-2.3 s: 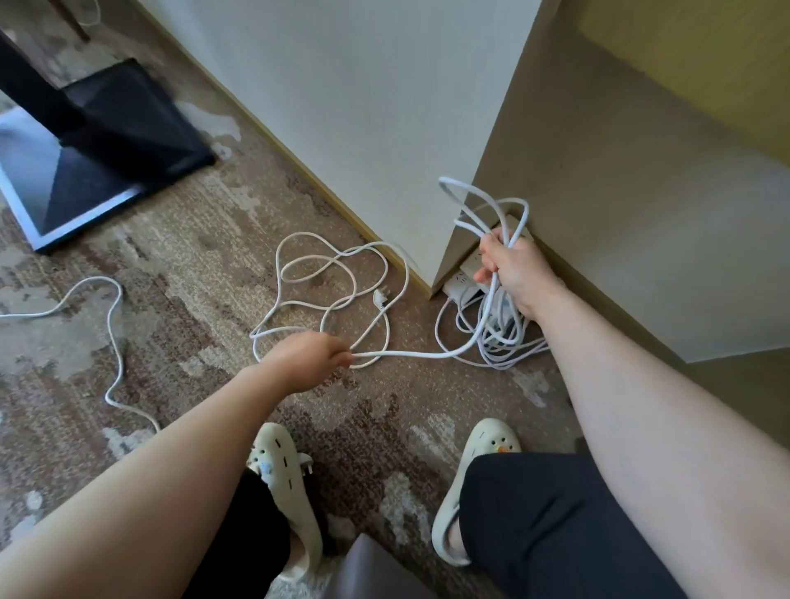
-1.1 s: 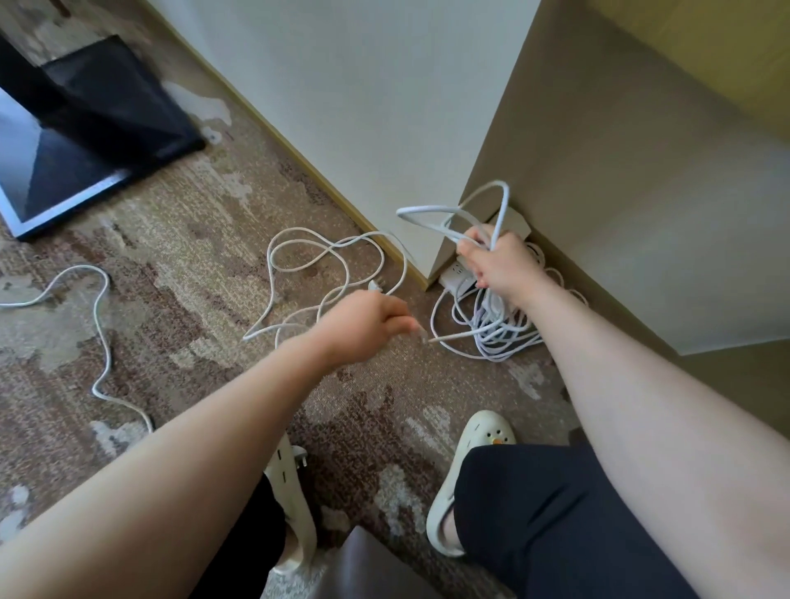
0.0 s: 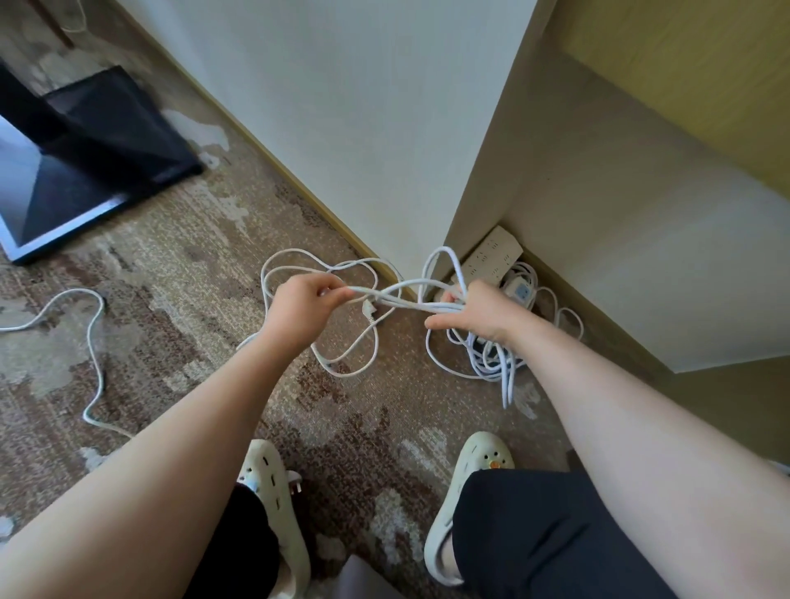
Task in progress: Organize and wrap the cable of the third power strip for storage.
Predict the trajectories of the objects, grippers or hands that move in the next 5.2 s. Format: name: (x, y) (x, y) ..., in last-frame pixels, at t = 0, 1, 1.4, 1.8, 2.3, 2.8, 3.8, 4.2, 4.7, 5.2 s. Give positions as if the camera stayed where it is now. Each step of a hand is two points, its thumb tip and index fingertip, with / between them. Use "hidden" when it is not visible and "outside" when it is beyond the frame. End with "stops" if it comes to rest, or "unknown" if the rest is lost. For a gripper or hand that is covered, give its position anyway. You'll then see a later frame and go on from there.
white power strip with long cable: (442, 300) (439, 312) (440, 297) (447, 299) (443, 299) (437, 296) (481, 263) (469, 273) stops
left hand: (352, 289)/(348, 299) (398, 316)/(388, 322) (378, 267)/(371, 286) (391, 260)/(385, 280) (393, 268)/(376, 288) (384, 261)/(376, 279) (312, 274)/(325, 292) (411, 306)/(422, 331) (431, 309)/(445, 328) (460, 330)/(462, 360)
right hand: (424, 318)/(446, 318) (433, 332)/(449, 325) (450, 307)/(441, 286) (456, 307)/(462, 307) (454, 308)/(449, 298) (427, 302)/(461, 314) (478, 261)/(496, 295) (453, 267)/(474, 298) (439, 276)/(453, 287) (446, 282)/(459, 293)

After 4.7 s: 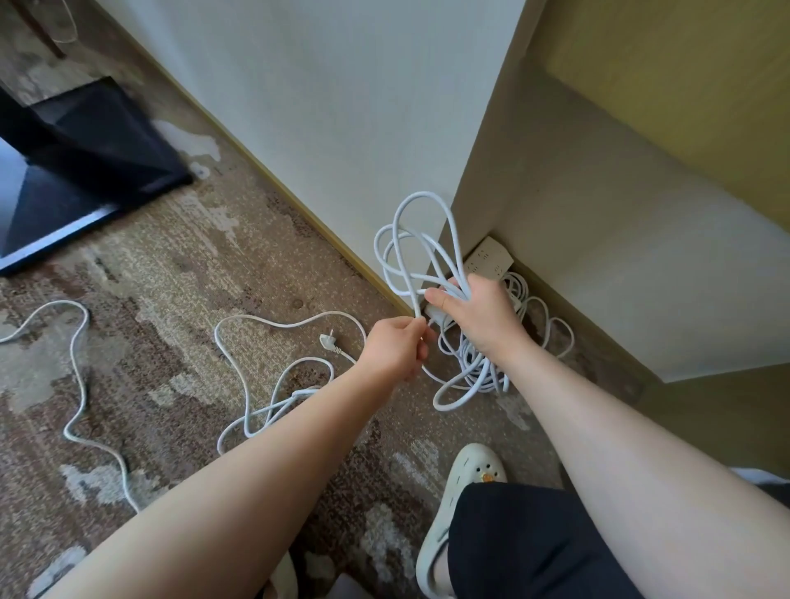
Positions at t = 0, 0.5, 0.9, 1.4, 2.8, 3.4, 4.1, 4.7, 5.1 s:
white power strip with long cable: (459, 290) (458, 289) (459, 285) (451, 282) (475, 273) (449, 288) (447, 288) (455, 278) (497, 270)
left hand: (420, 323)/(434, 342) (449, 344)/(451, 374) (446, 374)/(452, 378) (413, 387)/(410, 395) (359, 330)/(350, 352) (416, 297)/(410, 331) (378, 314)/(360, 335) (270, 240)/(279, 276) (250, 304)/(253, 327)
right hand: (428, 289)/(442, 300) (435, 295)/(448, 306) (442, 285)/(449, 307) (430, 271)/(434, 283) (462, 266)/(464, 275) (428, 278)/(423, 284) (416, 300)/(430, 304) (438, 271)/(440, 285) (477, 262)/(487, 285)

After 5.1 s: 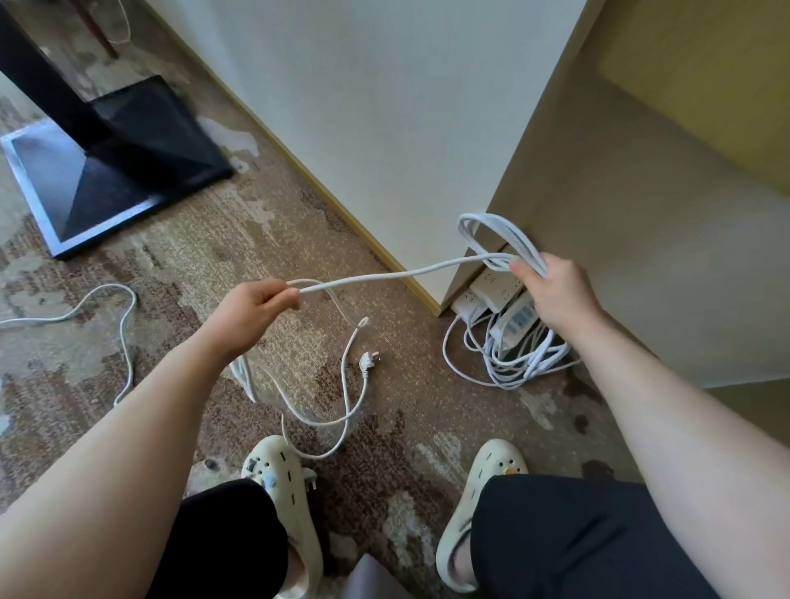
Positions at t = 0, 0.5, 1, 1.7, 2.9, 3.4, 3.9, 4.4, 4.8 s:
white power strip with long cable: (533, 266) (512, 267) (485, 278) (493, 264) (503, 259) (532, 250) (579, 206) (633, 197) (668, 199)
left hand: (296, 290)/(298, 311) (425, 298)/(434, 321) (452, 300)/(456, 331) (452, 336)/(473, 340) (402, 350)/(396, 364) (368, 321)/(357, 339) (392, 275)/(381, 297) (421, 316)/(408, 333) (431, 341)/(396, 335)
right hand: (512, 258)/(521, 281) (493, 257)/(500, 285) (450, 276)/(464, 288) (475, 259)/(470, 284) (475, 246)/(480, 248) (505, 239)/(510, 240) (539, 198)/(546, 204) (600, 179)/(593, 180) (635, 184)/(626, 178)

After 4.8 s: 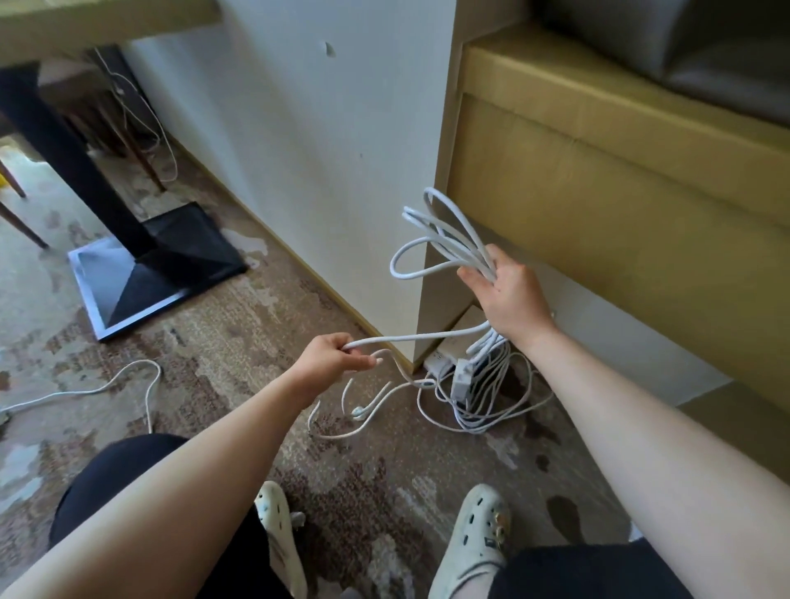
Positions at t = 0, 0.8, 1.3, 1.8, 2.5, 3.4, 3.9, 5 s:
white power strip with long cable: (488, 272) (490, 247) (482, 264) (445, 261) (442, 273) (447, 313) (414, 332) (454, 303)
left hand: (375, 365)/(351, 360) (289, 346)/(267, 360) (324, 319)/(326, 337) (353, 300)/(355, 321) (404, 299)/(399, 316) (359, 311)/(339, 325) (342, 294)/(333, 307) (308, 327)/(314, 344)
right hand: (461, 265)/(467, 262) (458, 235)/(468, 236) (457, 258)/(467, 258) (421, 256)/(428, 260) (415, 269)/(420, 276) (422, 326)/(434, 317) (395, 338)/(403, 343) (437, 299)/(446, 311)

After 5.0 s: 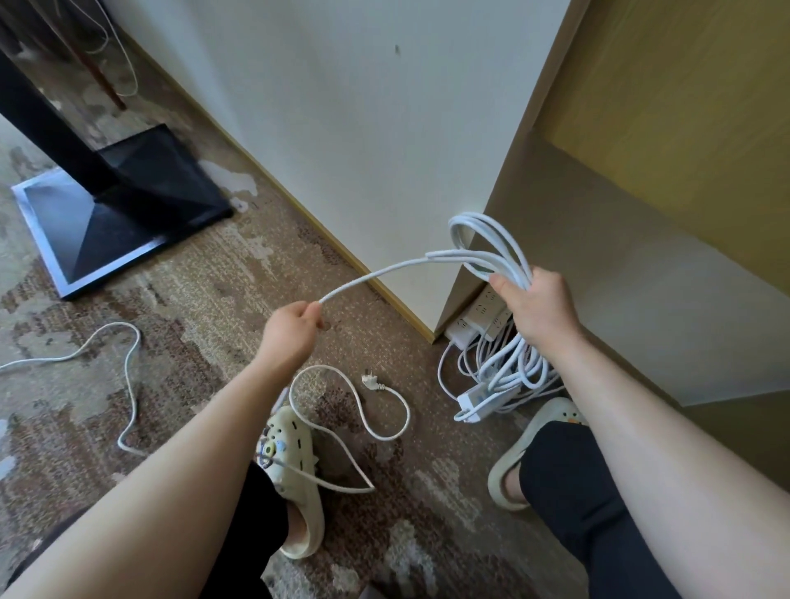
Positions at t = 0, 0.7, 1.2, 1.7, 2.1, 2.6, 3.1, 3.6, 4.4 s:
white power strip with long cable: (518, 282) (472, 306) (477, 298) (507, 269) (524, 268) (510, 285) (470, 307) (462, 325) (456, 331)
left hand: (317, 307)/(326, 328) (440, 296)/(450, 310) (443, 287)/(446, 308) (424, 395)/(414, 410) (313, 326)/(311, 339) (397, 330)/(395, 334) (463, 321)/(444, 323) (445, 318)/(432, 324) (424, 333)/(419, 309)
right hand: (492, 274)/(504, 291) (432, 319)/(450, 297) (447, 302)/(453, 290) (474, 262)/(484, 250) (495, 264)/(501, 250) (480, 284)/(488, 280) (444, 313)/(451, 314) (450, 347)/(445, 327) (452, 353)/(452, 346)

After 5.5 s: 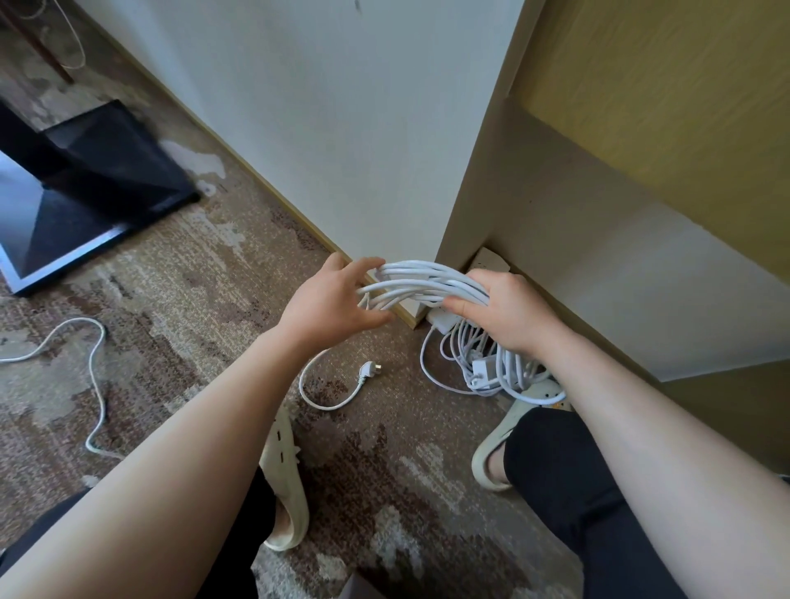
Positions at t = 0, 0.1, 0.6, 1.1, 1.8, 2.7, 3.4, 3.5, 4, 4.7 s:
white power strip with long cable: (467, 293) (478, 289) (473, 277) (454, 287) (445, 292) (490, 246) (485, 249) (473, 266) (461, 298) (455, 305)
left hand: (393, 314)/(383, 262) (375, 318)/(370, 274) (305, 294)/(319, 317) (383, 290)/(397, 299) (373, 263)/(394, 272) (429, 360)/(423, 376) (417, 370)/(405, 373) (435, 364)/(420, 362) (438, 323)/(428, 323) (426, 301)/(409, 302)
right hand: (441, 298)/(467, 307) (450, 292)/(476, 304) (448, 276)/(468, 296) (427, 286)/(445, 300) (429, 309)/(429, 295) (461, 241)/(466, 229) (457, 254)/(485, 249) (441, 274)/(466, 267) (429, 297)/(439, 294) (449, 331)/(443, 312)

